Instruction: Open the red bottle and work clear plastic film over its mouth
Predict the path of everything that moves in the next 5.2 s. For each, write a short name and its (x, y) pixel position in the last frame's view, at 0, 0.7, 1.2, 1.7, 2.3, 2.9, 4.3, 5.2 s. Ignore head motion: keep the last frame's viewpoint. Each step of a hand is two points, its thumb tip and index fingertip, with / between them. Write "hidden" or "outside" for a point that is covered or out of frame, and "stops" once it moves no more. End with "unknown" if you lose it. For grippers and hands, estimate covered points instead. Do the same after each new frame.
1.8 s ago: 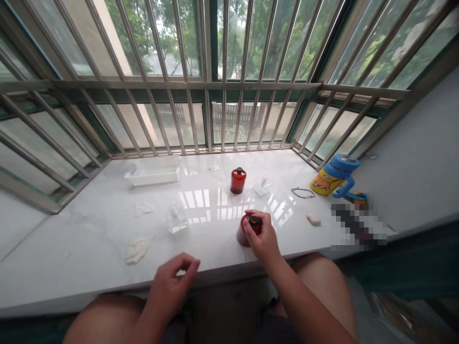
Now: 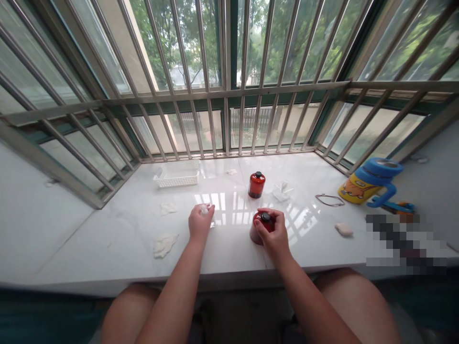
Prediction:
black bottle cap: (265, 218) (265, 217) (266, 216) (267, 216) (266, 216) (266, 217) (279, 218) (206, 249)
clear square bottle: (208, 218) (231, 216) stops
white pump top: (204, 209) (228, 208) (228, 205) (228, 206) (228, 207) (229, 207) (226, 197) hidden
left hand: (212, 206)/(210, 210) (233, 209)/(234, 207) (236, 209)/(230, 204) (236, 209)/(229, 205) (236, 210)/(228, 206) (235, 210)/(232, 205) (233, 198)/(232, 195) (169, 245)/(170, 229)
right hand: (258, 221)/(267, 214) (258, 221)/(263, 213) (258, 220)/(267, 215) (258, 221)/(268, 217) (257, 221)/(262, 210) (260, 220)/(261, 213) (272, 219)/(270, 212) (203, 251)/(210, 252)

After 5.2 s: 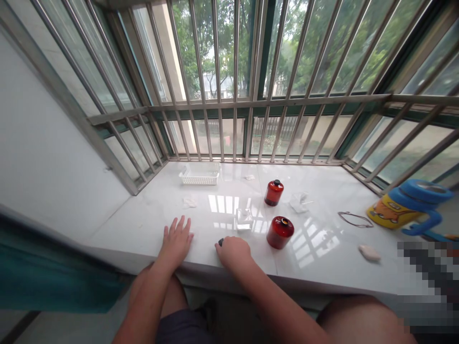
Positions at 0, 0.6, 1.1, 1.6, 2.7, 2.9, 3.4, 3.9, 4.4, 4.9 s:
black bottle cap: (221, 243) (223, 230) hidden hidden hidden hidden (214, 227) stops
clear square bottle: (244, 220) (244, 220) (244, 220) (244, 220) (244, 220) (244, 220) (244, 220) (244, 218) (243, 238) (268, 282)
left hand: (189, 234)/(190, 221) (195, 236)/(191, 222) (222, 237)/(226, 233) (211, 246)/(225, 238) (212, 244)/(221, 240) (212, 245)/(218, 240) (222, 227)/(215, 231) (247, 227)/(240, 205) (247, 249)/(242, 225) (274, 310)/(273, 262)
right hand: (218, 245)/(224, 247) (223, 233)/(231, 242) (247, 260)/(254, 272) (253, 273)/(259, 285) (248, 332)/(249, 335) (247, 331)/(248, 334) (247, 335)/(247, 335) (248, 338)/(246, 334) (246, 307)/(246, 315) (283, 273)/(267, 261)

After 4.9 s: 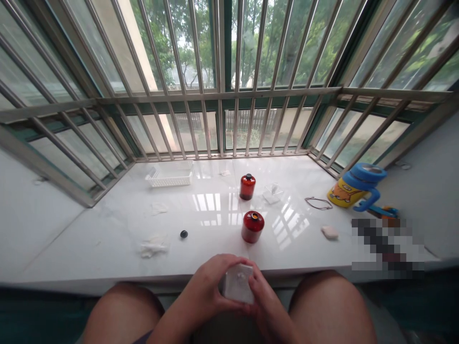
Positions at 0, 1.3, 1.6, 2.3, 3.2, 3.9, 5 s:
red glass bottle: (252, 226) (216, 240) (215, 236) (230, 231) (236, 231) stops
clear square bottle: (238, 284) (255, 232) (242, 226) (246, 215) (252, 218) stops
left hand: (244, 314)/(243, 262) (225, 250)/(212, 227) (223, 246)/(211, 223) (237, 238)/(225, 218) (239, 239)/(232, 218) stops
right hand: (251, 273)/(239, 261) (263, 228)/(263, 223) (248, 221)/(250, 217) (250, 216)/(256, 210) (251, 220)/(259, 212) (249, 221)/(258, 213) (245, 223)/(256, 212)

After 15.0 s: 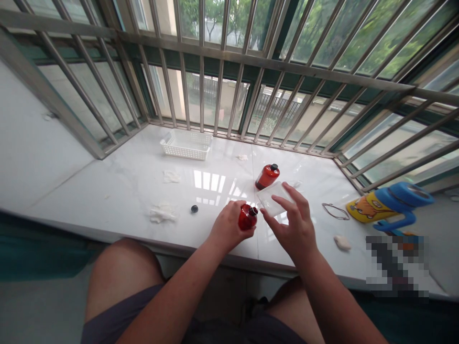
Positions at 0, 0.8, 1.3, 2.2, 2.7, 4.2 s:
red glass bottle: (247, 217) (247, 217) (247, 216) (247, 217) (247, 216) (229, 219)
clear square bottle: (272, 199) (272, 197) (271, 196) (268, 196) (266, 198) (263, 226)
left hand: (251, 228)/(246, 205) (252, 228)/(246, 205) (252, 228)/(246, 205) (252, 227)/(246, 204) (252, 227)/(246, 204) (212, 219)/(206, 196)
right hand: (266, 210)/(274, 198) (266, 209)/(272, 196) (266, 209)/(271, 195) (265, 210)/(265, 198) (263, 211)/(263, 198) (277, 220)/(273, 217)

